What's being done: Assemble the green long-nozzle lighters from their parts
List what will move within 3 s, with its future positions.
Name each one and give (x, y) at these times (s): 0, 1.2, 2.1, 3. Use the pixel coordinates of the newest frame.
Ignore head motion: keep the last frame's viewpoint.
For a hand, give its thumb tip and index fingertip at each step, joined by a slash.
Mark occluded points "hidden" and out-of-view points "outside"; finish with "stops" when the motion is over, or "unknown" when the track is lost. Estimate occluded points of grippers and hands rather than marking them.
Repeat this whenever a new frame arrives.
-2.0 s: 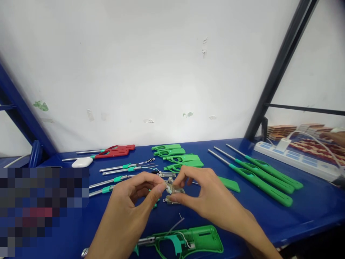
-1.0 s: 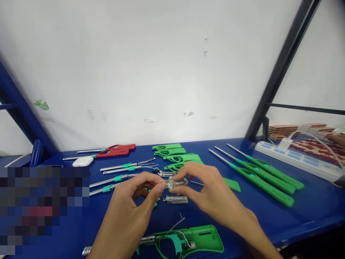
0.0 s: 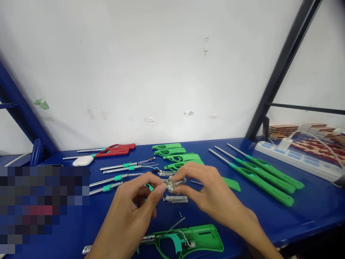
clear gas tank: (175, 185) (204, 212) (203, 220) (200, 223)
left hand: (167, 184)/(163, 198) (176, 222)/(184, 210) (174, 221)/(187, 223) (176, 223)/(187, 227)
right hand: (173, 188)/(175, 186) (202, 208)/(196, 211) (198, 215)/(194, 224) (194, 223)/(186, 225)

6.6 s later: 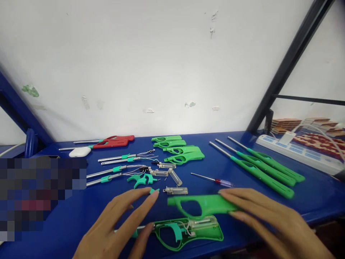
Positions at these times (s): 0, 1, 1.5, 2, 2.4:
green long-nozzle lighter body: (184, 232) (183, 233) (185, 233) (183, 233) (194, 235)
green casing cover: (206, 206) (188, 228) (189, 227) (188, 229) (196, 232)
left hand: (143, 226)/(155, 198) (147, 226)/(158, 227) (145, 225)/(161, 221) (127, 226)/(138, 225) (147, 231)/(159, 215)
right hand: (239, 213)/(224, 195) (213, 234)/(200, 218) (212, 236)/(201, 223) (209, 236)/(202, 230) (191, 250)/(186, 219)

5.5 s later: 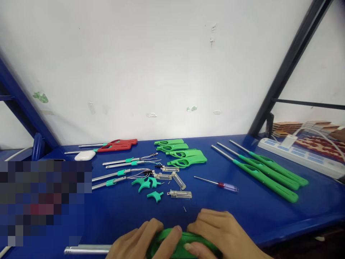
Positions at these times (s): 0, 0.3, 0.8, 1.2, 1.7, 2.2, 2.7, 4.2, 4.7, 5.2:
purple-handled screwdriver: (218, 183) (218, 183) (218, 183) (218, 183) (218, 183) (218, 183) (216, 183) (199, 191) (198, 191) (195, 194)

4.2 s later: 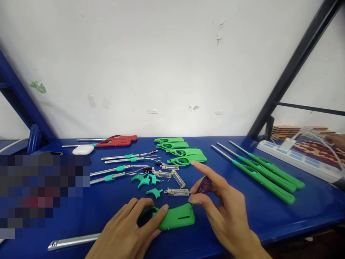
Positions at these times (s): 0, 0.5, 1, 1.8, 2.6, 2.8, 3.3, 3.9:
right hand: (190, 188)/(192, 165) (201, 183)/(193, 174) (196, 192)/(187, 176) (202, 192)/(204, 177) (204, 184)/(196, 177) (204, 188)/(193, 176) (201, 192)/(198, 182) (203, 190)/(198, 176)

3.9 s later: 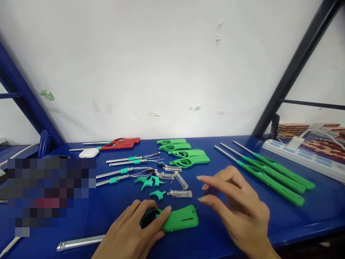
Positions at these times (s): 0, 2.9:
purple-handled screwdriver: (206, 194) (217, 188)
right hand: (205, 192)/(199, 178) (196, 162)/(193, 154)

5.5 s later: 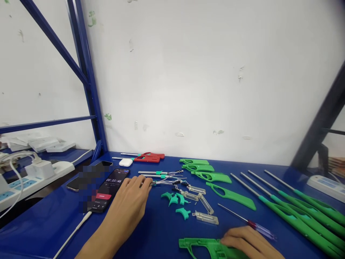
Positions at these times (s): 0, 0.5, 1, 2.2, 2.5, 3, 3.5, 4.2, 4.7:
metal nozzle tube with wires: (151, 184) (158, 209) (167, 246) (166, 244) (168, 242) (169, 241) (170, 242) (170, 243) (172, 246)

